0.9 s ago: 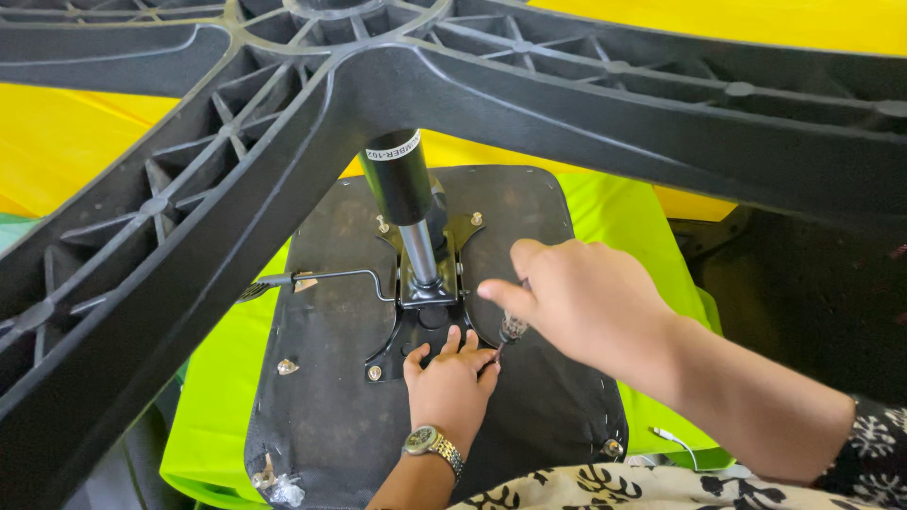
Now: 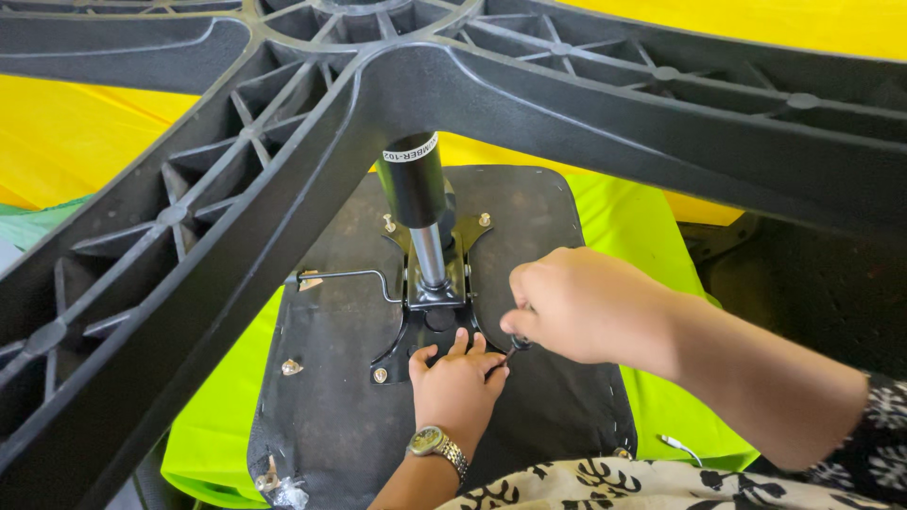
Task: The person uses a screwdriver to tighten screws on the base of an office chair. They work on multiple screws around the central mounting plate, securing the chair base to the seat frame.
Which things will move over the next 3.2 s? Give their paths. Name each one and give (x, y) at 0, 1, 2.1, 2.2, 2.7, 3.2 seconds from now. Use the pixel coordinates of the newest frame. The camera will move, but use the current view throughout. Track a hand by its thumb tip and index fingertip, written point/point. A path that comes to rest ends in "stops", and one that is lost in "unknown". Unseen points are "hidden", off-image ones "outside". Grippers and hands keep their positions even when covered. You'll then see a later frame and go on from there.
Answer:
dark-handled screwdriver: (520, 340) (525, 322) (529, 319) (528, 322) (535, 320) (523, 335)
right hand: (512, 325)/(531, 309) (519, 345)/(519, 319) (527, 330)/(525, 307) (516, 319)/(527, 301) (527, 334)/(529, 309) (514, 310)/(537, 309)

